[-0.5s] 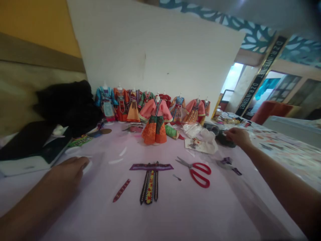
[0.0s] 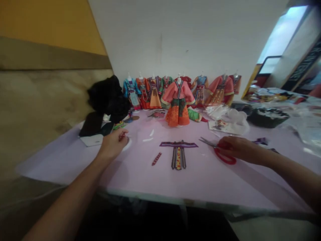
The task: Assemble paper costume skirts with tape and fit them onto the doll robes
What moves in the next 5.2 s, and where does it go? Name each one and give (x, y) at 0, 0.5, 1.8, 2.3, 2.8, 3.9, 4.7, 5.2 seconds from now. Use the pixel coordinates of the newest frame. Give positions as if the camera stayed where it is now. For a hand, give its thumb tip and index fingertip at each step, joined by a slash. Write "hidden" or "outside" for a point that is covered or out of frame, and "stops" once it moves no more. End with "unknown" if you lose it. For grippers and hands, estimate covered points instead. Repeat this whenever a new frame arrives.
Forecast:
red-handled scissors: (220, 150) (220, 150) hidden (170, 136) (169, 139) (166, 150) stops
roll of white tape: (124, 143) (124, 143) (124, 140) (141, 136) (153, 142) (144, 135) stops
left hand: (128, 137)/(128, 135) (134, 134)/(133, 128) (128, 143)/(126, 145) (144, 141)/(141, 140) (158, 147)/(156, 144) (148, 134)/(148, 128) (150, 136)/(149, 128) (150, 137)/(148, 126)
right hand: (218, 150)/(221, 150) (220, 149)/(219, 143) unknown

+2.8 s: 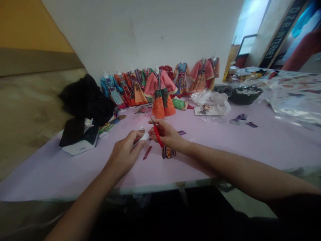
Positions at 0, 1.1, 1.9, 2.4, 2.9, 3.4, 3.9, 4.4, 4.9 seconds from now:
red-handled scissors: (156, 132) (155, 142) (155, 143) (155, 142) (155, 142) (154, 142) (154, 136) (155, 140) (152, 147)
roll of white tape: (142, 137) (130, 132) (131, 133) (130, 132) (131, 132) (130, 131) (126, 131) (109, 140) hidden
small white tape piece: hidden hidden hidden hidden hidden hidden (138, 122) (137, 130) (133, 138)
left hand: (145, 141)/(143, 138) (131, 131)/(131, 124) (134, 132)/(132, 124) (133, 132)/(131, 123) (133, 133)/(131, 123) (133, 132)/(131, 122) (128, 133)/(126, 124) (116, 144)/(116, 143) (124, 137)/(124, 137)
right hand: (150, 139)/(149, 124) (146, 152)/(149, 143) (146, 152)/(145, 144) (147, 151)/(145, 144) (146, 151)/(145, 144) (146, 152)/(145, 143) (152, 141)/(151, 136) (156, 142)/(151, 136) (155, 148)/(148, 141)

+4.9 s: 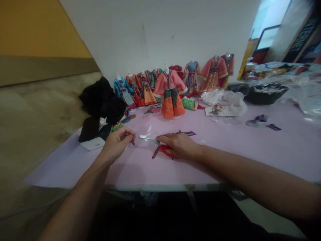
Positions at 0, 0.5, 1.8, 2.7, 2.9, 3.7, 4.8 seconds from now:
red-handled scissors: (160, 146) (160, 148) (163, 146) (163, 146) (162, 146) (163, 142) (171, 145)
small white tape piece: (142, 137) (142, 140) (146, 129) (145, 129) (144, 129) (133, 122) (144, 127)
left hand: (134, 136)/(134, 136) (142, 138)/(139, 141) (145, 130)/(141, 132) (146, 130)/(142, 133) (146, 130)/(142, 132) (137, 127)/(133, 126) (146, 133)/(141, 128)
right hand: (163, 147)/(157, 141) (163, 150)/(157, 144) (152, 156)/(153, 151) (151, 155)/(154, 150) (151, 155)/(157, 150) (158, 147)/(158, 135) (174, 149)/(167, 138)

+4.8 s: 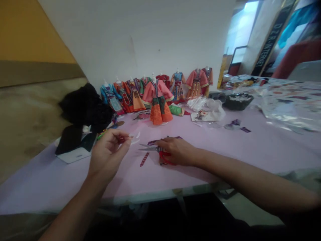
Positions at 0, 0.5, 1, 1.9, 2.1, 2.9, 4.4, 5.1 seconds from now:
red-handled scissors: (160, 151) (212, 135) (213, 135) (217, 137) stops
small white tape piece: (130, 135) (137, 137) (143, 141) (146, 141) (147, 143) (155, 146) (151, 145) (151, 145)
small white tape piece: hidden (140, 143) (148, 145) (154, 147) (155, 148) hidden (157, 147) (156, 150)
left hand: (133, 141)/(128, 137) (139, 143)/(135, 139) (144, 146)/(142, 143) (149, 148)/(143, 144) (151, 149)/(145, 145) (158, 154)/(153, 148) (156, 152)/(150, 147) (156, 151)/(149, 147)
right hand: (162, 155)/(155, 144) (210, 138)/(209, 135) unknown

